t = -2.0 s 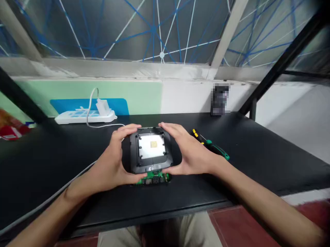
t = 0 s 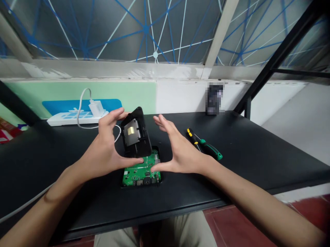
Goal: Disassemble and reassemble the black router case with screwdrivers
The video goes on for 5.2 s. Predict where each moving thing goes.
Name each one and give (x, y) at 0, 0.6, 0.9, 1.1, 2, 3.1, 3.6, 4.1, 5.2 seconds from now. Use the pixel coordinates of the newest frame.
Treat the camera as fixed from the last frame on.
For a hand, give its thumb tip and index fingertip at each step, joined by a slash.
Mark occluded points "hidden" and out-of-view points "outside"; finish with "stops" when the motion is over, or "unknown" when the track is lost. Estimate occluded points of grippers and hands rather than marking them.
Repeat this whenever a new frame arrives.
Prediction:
black router cover with white label: (136, 133) (146, 152) (142, 149) (142, 149) (141, 146) (141, 163) stops
left hand: (143, 160)/(124, 108) (153, 183)/(135, 119) (155, 180)/(131, 117) (154, 181)/(131, 117) (143, 171)/(121, 108) (127, 185)/(131, 145) (126, 187)/(134, 147) (125, 192)/(135, 147) (126, 187)/(135, 146)
right hand: (154, 176)/(161, 114) (150, 191)/(154, 118) (149, 191)/(154, 117) (149, 190)/(156, 117) (152, 180)/(164, 111) (153, 191)/(149, 128) (153, 192)/(148, 130) (155, 196)/(147, 132) (154, 194)/(146, 136)

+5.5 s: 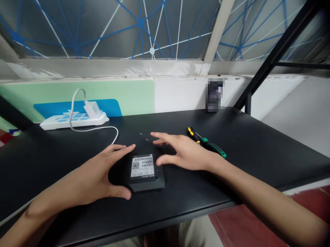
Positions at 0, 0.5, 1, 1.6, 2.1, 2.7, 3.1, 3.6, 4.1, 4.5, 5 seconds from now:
yellow and black screwdriver: (195, 137) (197, 141) (186, 132) (179, 121) (162, 128) (161, 127) (160, 127) (160, 128) (168, 123) (170, 129) (175, 126)
small silver screw: (141, 133) (141, 133) (141, 133) (141, 133) (141, 133) (141, 133) (141, 133) (140, 134) (142, 138) (150, 156) (154, 152)
left hand: (126, 188)/(134, 147) (127, 192)/(135, 150) (131, 194)/(138, 150) (132, 193)/(138, 150) (135, 192)/(142, 151) (135, 192)/(141, 151) (137, 194)/(142, 151) (138, 194)/(142, 151) (137, 191)/(141, 150) (133, 195)/(139, 150) (134, 196)/(138, 150)
right hand: (156, 166)/(150, 133) (186, 129)/(192, 125) (178, 120)/(178, 116) (182, 114)/(194, 109) (166, 130)/(177, 123) (164, 127)/(174, 122) (165, 126)/(174, 122) (164, 127)/(173, 122) (175, 118)/(182, 112) (175, 119)/(177, 114) (181, 118)/(183, 111)

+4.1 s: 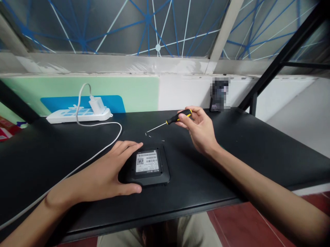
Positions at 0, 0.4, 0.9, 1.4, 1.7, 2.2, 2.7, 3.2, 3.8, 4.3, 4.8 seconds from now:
yellow and black screwdriver: (172, 120) (174, 126) (179, 124) (177, 126) (177, 126) (176, 126) (181, 121) (183, 122) (181, 126) (175, 134) (172, 137)
small silver screw: (146, 134) (153, 152) (157, 148) (156, 149) (157, 150) hidden hidden hidden hidden hidden hidden
small silver screw: (163, 141) (163, 141) (163, 141) (163, 141) (163, 141) (163, 141) (163, 141) (163, 141) (164, 157) (160, 172) (161, 173)
left hand: (139, 185)/(145, 146) (136, 188)/(142, 145) (136, 189)/(142, 145) (137, 190)/(142, 145) (136, 190)/(141, 145) (136, 191)/(142, 145) (137, 190)/(142, 145) stops
right hand: (180, 116)/(187, 110) (179, 117)/(182, 112) (185, 115)/(188, 109) (183, 118)/(186, 112) (183, 118)/(186, 112) (179, 117)/(184, 110) (185, 112)/(192, 106) (186, 113)/(192, 104) (184, 112)/(185, 108) (177, 120)/(176, 114) (174, 124)/(171, 116)

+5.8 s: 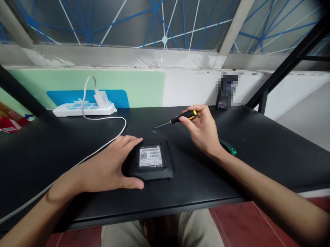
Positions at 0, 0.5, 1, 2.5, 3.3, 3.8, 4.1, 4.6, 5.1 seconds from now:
black router cover with white label: (151, 158) (151, 158) (151, 158) (151, 158) (151, 158) (160, 159) (166, 154) stops
yellow and black screwdriver: (176, 119) (177, 119) (167, 134) (173, 129) (184, 120) (187, 119) (190, 115) stops
small silver screw: (154, 132) (152, 130) (137, 163) hidden hidden hidden hidden hidden hidden
left hand: (143, 184)/(143, 141) (145, 183)/(145, 142) (147, 185)/(147, 143) (146, 185)/(145, 142) (147, 184)/(146, 141) (153, 181)/(150, 142) (161, 174)/(158, 138) stops
right hand: (180, 118)/(189, 111) (183, 116)/(191, 108) (173, 125)/(174, 116) (180, 122)/(187, 106) (188, 114)/(196, 99) (195, 110)/(197, 95) (196, 104)/(200, 92) (199, 104)/(200, 91) (194, 106)/(199, 91)

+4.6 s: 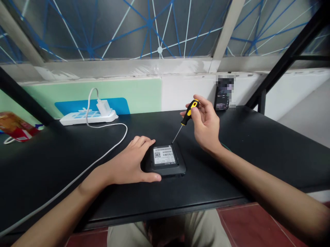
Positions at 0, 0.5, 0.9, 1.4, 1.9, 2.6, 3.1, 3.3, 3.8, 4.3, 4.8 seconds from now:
yellow and black screwdriver: (186, 120) (184, 120) (186, 120) (186, 121) (187, 121) (190, 122) (187, 128) (186, 129) stops
right hand: (192, 109)/(193, 97) (188, 111)/(192, 97) (196, 106)/(194, 99) (194, 108)/(194, 98) (193, 108)/(193, 96) (192, 108)/(195, 97) (186, 114)/(188, 100) (185, 114)/(188, 100) (191, 109)/(186, 104) (188, 111)/(185, 104) (186, 112)/(185, 104)

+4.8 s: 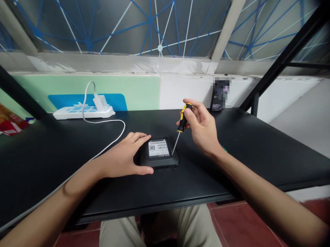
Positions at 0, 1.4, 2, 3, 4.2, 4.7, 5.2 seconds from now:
yellow and black screwdriver: (181, 126) (170, 130) (168, 130) (169, 130) (187, 137) (187, 137) (186, 126)
right hand: (184, 108)/(183, 101) (175, 118)/(181, 106) (179, 118)/(176, 108) (175, 120)/(177, 103) (175, 129)/(175, 124) (174, 131)/(175, 125) (182, 111)/(183, 109)

